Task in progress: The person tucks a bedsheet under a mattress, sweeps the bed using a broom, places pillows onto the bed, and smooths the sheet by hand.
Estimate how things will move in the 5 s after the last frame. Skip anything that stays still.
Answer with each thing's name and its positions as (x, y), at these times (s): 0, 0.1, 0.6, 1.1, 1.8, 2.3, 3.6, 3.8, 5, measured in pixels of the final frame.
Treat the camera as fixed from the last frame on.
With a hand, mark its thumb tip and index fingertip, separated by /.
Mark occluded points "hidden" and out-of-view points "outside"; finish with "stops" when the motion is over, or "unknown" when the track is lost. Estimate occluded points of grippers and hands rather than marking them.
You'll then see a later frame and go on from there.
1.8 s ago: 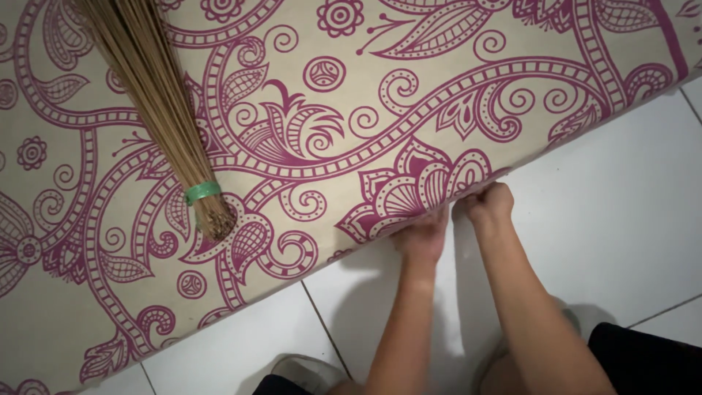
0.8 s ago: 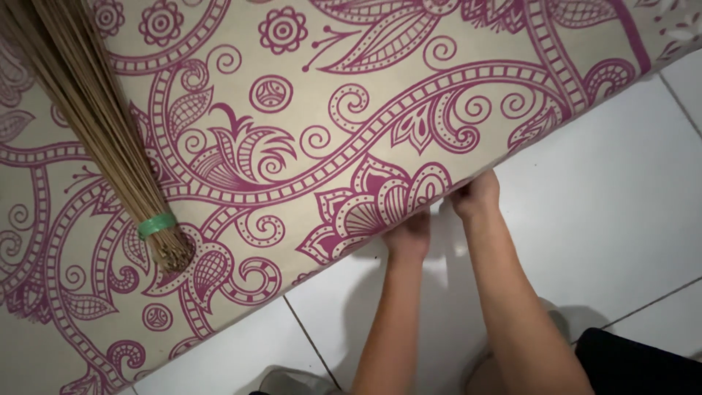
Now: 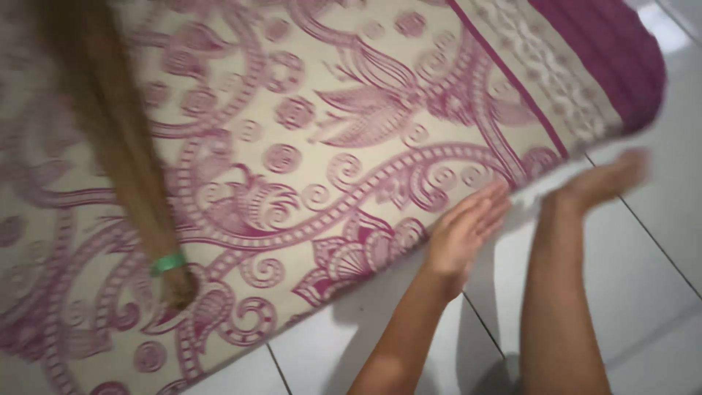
stick broom with green band: (115, 126) (115, 126) (109, 118) (207, 41) outside outside outside hidden hidden
left hand: (481, 200)/(494, 183) (418, 179)/(427, 159) (133, 204)/(164, 205) (228, 176)/(227, 161) (336, 105)/(311, 77) (325, 66)/(300, 31) unknown
right hand: (634, 142)/(637, 133) (598, 105)/(612, 92) (134, 247)/(162, 189) (291, 132)/(300, 94) outside outside outside unknown

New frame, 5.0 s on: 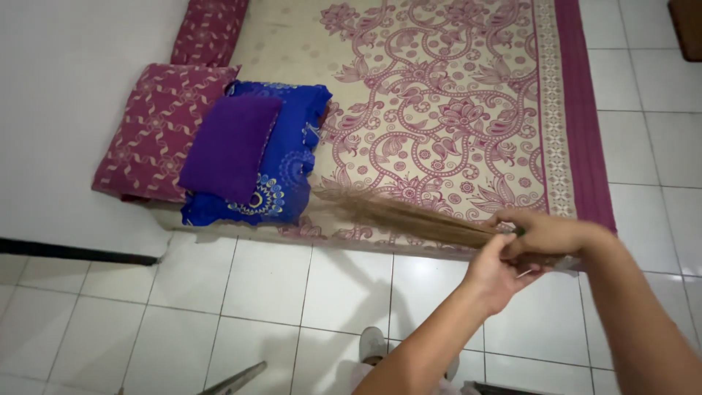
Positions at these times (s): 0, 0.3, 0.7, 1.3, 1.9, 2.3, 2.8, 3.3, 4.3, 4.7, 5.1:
stick broom with green band: (433, 226) (465, 213) (673, 303) (571, 240) (455, 95) (444, 63) (547, 22) outside outside outside outside
left hand: (505, 235)/(523, 239) (493, 257)/(499, 263) (500, 264)/(508, 266) (448, 230)/(458, 230) (446, 170)/(436, 158) (493, 116)/(491, 119) (597, 67)/(594, 80) outside outside outside outside
right hand: (505, 254)/(485, 229) (495, 265)/(492, 265) (585, 293)/(593, 303) (519, 271)/(533, 274) (474, 188)/(487, 168) (494, 130)/(494, 120) (588, 84)/(589, 79) outside outside outside outside

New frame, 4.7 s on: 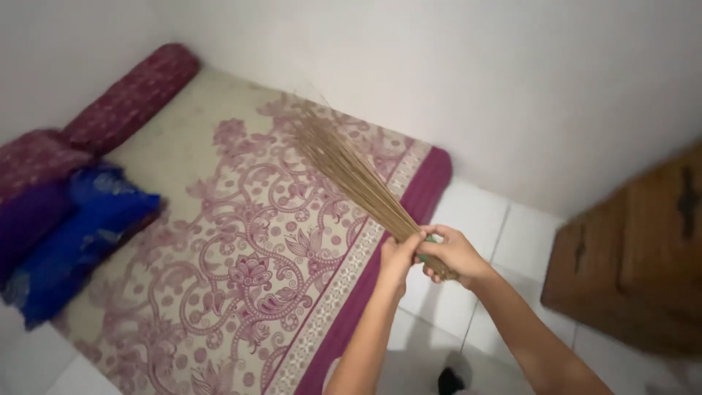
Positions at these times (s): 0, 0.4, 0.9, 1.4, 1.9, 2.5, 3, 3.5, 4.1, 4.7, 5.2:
stick broom with green band: (364, 189) (331, 150) (309, 108) (245, 125) (271, 109) (296, 95) (303, 90) (280, 94) (305, 91) (292, 140) (296, 173)
left hand: (421, 236)/(425, 235) (382, 180)/(380, 178) (343, 125)/(341, 128) (302, 125)/(293, 126) (301, 146)/(295, 144) (316, 134)/(311, 132) (324, 126)/(319, 124) (321, 127)/(317, 125) (332, 129)/(328, 128) (324, 149)/(321, 152) (326, 182)/(323, 185)
right hand: (420, 250)/(419, 241) (386, 188)/(384, 177) (349, 131)/(349, 132) (285, 139)/(284, 137) (289, 131)/(288, 129) (315, 113)/(316, 113) (321, 109)/(322, 111) (303, 105)/(303, 107) (324, 110)/(324, 114) (334, 153)/(336, 154) (311, 164)/(308, 148)

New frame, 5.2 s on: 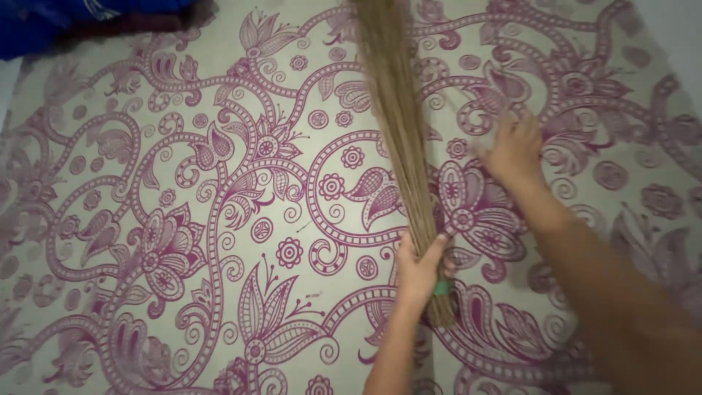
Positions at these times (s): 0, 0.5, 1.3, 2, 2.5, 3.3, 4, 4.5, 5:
stick broom with green band: (404, 143) (406, 154) (442, 226) (442, 273) (442, 273) (441, 258) (416, 235) (408, 235) (430, 276)
loose thin broom sticks: (450, 99) (472, 73) (648, 148) (631, 208) (693, 259) (605, 279) (471, 224) (423, 243) (447, 232)
left hand: (442, 237)/(433, 233) (438, 236)/(431, 232) (491, 311)/(442, 277) (555, 292)/(554, 272) (574, 325)/(579, 305) (458, 321)/(432, 309) (435, 308)/(427, 299) (434, 311)/(429, 303) (462, 360)/(423, 323)
right hand: (471, 147)/(508, 104) (507, 109)/(514, 105) (572, 210)/(565, 206) (549, 307)/(554, 245) (609, 300)/(596, 295) (546, 299)/(539, 292) (454, 234)/(455, 231) (415, 266)/(419, 262) (444, 265)/(447, 265)

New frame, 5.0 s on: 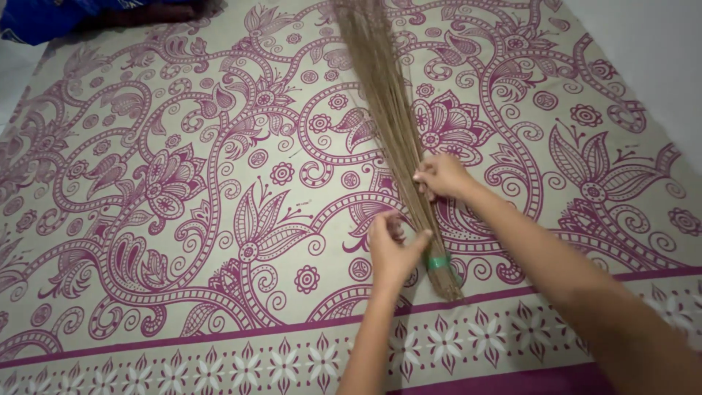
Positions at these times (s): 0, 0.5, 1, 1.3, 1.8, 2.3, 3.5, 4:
stick broom with green band: (397, 137) (408, 149) (407, 150) (406, 146) (408, 142) (411, 145) stops
loose thin broom sticks: (416, 137) (422, 141) (417, 147) (407, 148) (409, 148) (419, 145) (421, 155) (424, 156)
left hand: (430, 232)/(397, 213) (473, 316)/(417, 230) (459, 304)/(415, 233) (459, 304)/(416, 232) (457, 302)/(418, 233) (455, 301)/(420, 235) (428, 263)/(427, 260) (426, 265)/(424, 257)
right hand: (416, 176)/(419, 178) (423, 172)/(423, 177) (417, 175)/(418, 179) (406, 181)/(408, 186) (412, 204)/(411, 191) (419, 190)/(420, 176) (422, 226)/(422, 213) (423, 227)/(426, 211)

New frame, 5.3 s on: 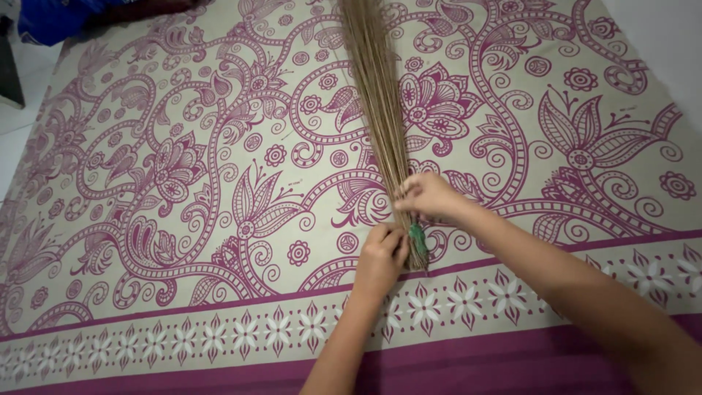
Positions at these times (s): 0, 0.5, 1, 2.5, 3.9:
stick broom with green band: (384, 126) (386, 133) (385, 135) (374, 93) (471, 22)
left hand: (407, 239)/(404, 230) (429, 267)/(409, 229) (430, 268)/(408, 229) (424, 234)/(410, 196) (542, 174)/(549, 143)
right hand: (398, 203)/(399, 198) (394, 169)/(399, 172) (401, 191)/(407, 193) (405, 186)/(404, 194) (594, 135)/(631, 122)

